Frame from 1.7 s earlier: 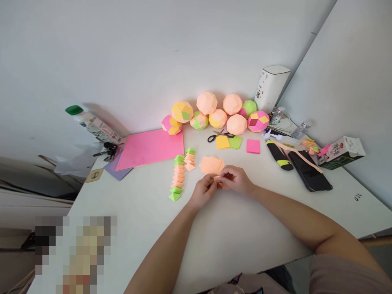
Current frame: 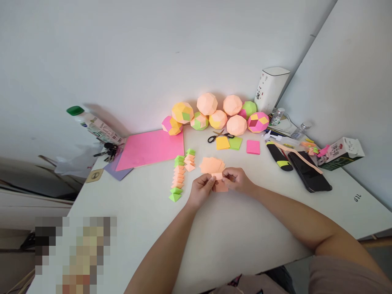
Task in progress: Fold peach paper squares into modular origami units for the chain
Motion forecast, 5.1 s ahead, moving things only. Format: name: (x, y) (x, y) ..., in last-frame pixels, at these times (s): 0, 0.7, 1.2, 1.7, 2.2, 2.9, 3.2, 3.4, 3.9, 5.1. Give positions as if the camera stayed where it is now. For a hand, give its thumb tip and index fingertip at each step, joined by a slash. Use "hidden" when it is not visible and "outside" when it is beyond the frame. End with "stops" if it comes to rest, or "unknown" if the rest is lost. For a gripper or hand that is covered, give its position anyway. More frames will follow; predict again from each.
left hand: (215, 177)/(215, 185) (213, 175)/(217, 175) (214, 177)/(218, 171) (217, 180)/(220, 171) (219, 181)/(218, 168) (218, 182)/(219, 168) (217, 183)/(218, 171) (217, 184)/(218, 172) (216, 183)/(217, 171) (219, 176)/(218, 181)
right hand: (225, 179)/(227, 182) (220, 181)/(221, 183) (221, 180)/(218, 182) (220, 178)/(219, 177) (222, 177)/(222, 177) (221, 181)/(220, 181) (222, 183)/(225, 185) (221, 185)/(223, 185) (223, 182)/(227, 182) (224, 178)/(218, 171)

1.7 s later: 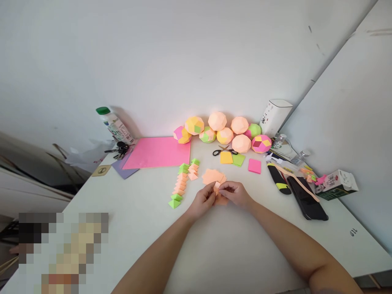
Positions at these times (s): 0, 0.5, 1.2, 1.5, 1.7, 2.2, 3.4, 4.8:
left hand: (218, 193)/(221, 184) (219, 194)/(219, 181) (218, 196)/(220, 182) (217, 196)/(219, 184) (216, 197)/(219, 185) (216, 196)/(218, 184) (220, 189)/(218, 194) (215, 182)/(214, 188)
right hand: (220, 191)/(219, 191) (222, 190)/(222, 190) (221, 195)/(220, 194) (221, 197)/(224, 199) (220, 198)/(222, 199) (222, 196)/(227, 197) (224, 192)/(220, 184) (223, 194)/(218, 194)

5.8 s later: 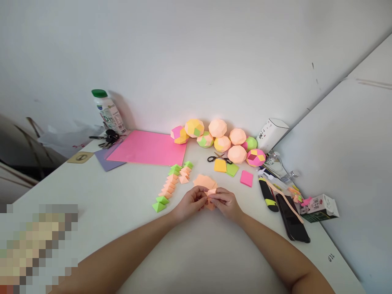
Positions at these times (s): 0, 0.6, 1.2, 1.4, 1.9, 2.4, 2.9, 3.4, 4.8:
folded peach origami unit: (211, 193) (210, 194) (209, 191) (211, 192) (211, 195) (208, 195) (208, 194) (197, 181) (182, 181)
left hand: (209, 197)/(209, 193) (208, 198)/(208, 189) (206, 197)/(208, 185) (207, 198)/(209, 187) (207, 200)/(211, 190) (207, 194)/(210, 193) (205, 192)/(205, 195) (215, 222)/(219, 216) (217, 230)/(221, 213)
right hand: (212, 200)/(207, 198) (212, 200)/(208, 199) (213, 197)/(217, 191) (210, 199)/(213, 185) (213, 203)/(211, 189) (213, 198)/(209, 195) (213, 193)/(213, 193) (201, 182)/(200, 184) (188, 175)/(185, 175)

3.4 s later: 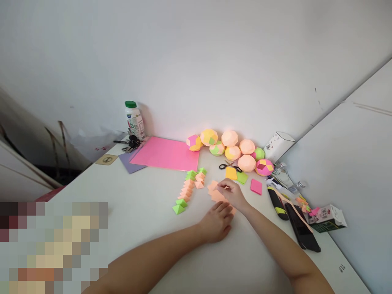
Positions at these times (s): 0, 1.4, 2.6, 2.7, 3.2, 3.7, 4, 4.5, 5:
folded peach origami unit: (215, 186) (198, 186) stops
peach paper square: (230, 208) (230, 208) (230, 208) (230, 208) (230, 208) (230, 208) (237, 194) (242, 198) (238, 196)
left hand: (229, 227)/(233, 221) (232, 234)/(234, 218) (232, 233)/(234, 215) (231, 232)/(233, 213) (224, 219)/(226, 207) (223, 219)/(228, 207) (223, 219)/(228, 208) (224, 209)/(229, 208) (225, 197)/(225, 203)
right hand: (217, 188)/(216, 189) (203, 182)/(200, 181) (214, 176)/(209, 175) (219, 177)/(216, 176) (228, 204)/(227, 190) (228, 204)/(227, 190) (231, 200)/(231, 188) (237, 194)/(236, 195) (230, 210)/(228, 212)

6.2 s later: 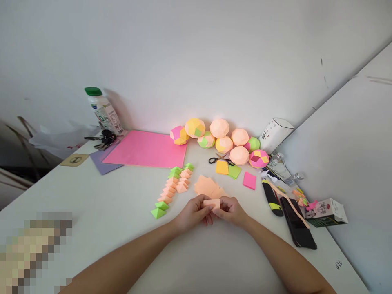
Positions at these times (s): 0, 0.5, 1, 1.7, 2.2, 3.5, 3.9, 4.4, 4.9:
right hand: (214, 210)/(218, 212) (213, 208)/(222, 212) (214, 206)/(221, 212) (214, 207)/(221, 212) (214, 206)/(223, 211) (219, 209)/(224, 208) (218, 208)/(225, 207) (218, 207)/(222, 208) (215, 209)/(215, 211)

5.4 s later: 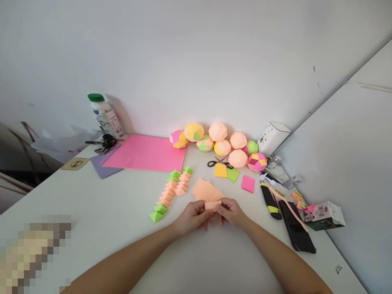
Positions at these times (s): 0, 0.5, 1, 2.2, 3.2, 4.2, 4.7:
left hand: (213, 209)/(206, 216) (212, 207)/(206, 215) (213, 210)/(206, 216) (213, 211)/(205, 221) (212, 213)/(203, 216) (207, 200)/(206, 206) (208, 202)/(208, 207)
right hand: (216, 206)/(217, 212) (214, 206)/(219, 214) (213, 206)/(219, 214) (218, 214)/(221, 214) (216, 210)/(218, 212) (214, 207)/(215, 212) (214, 207)/(212, 210)

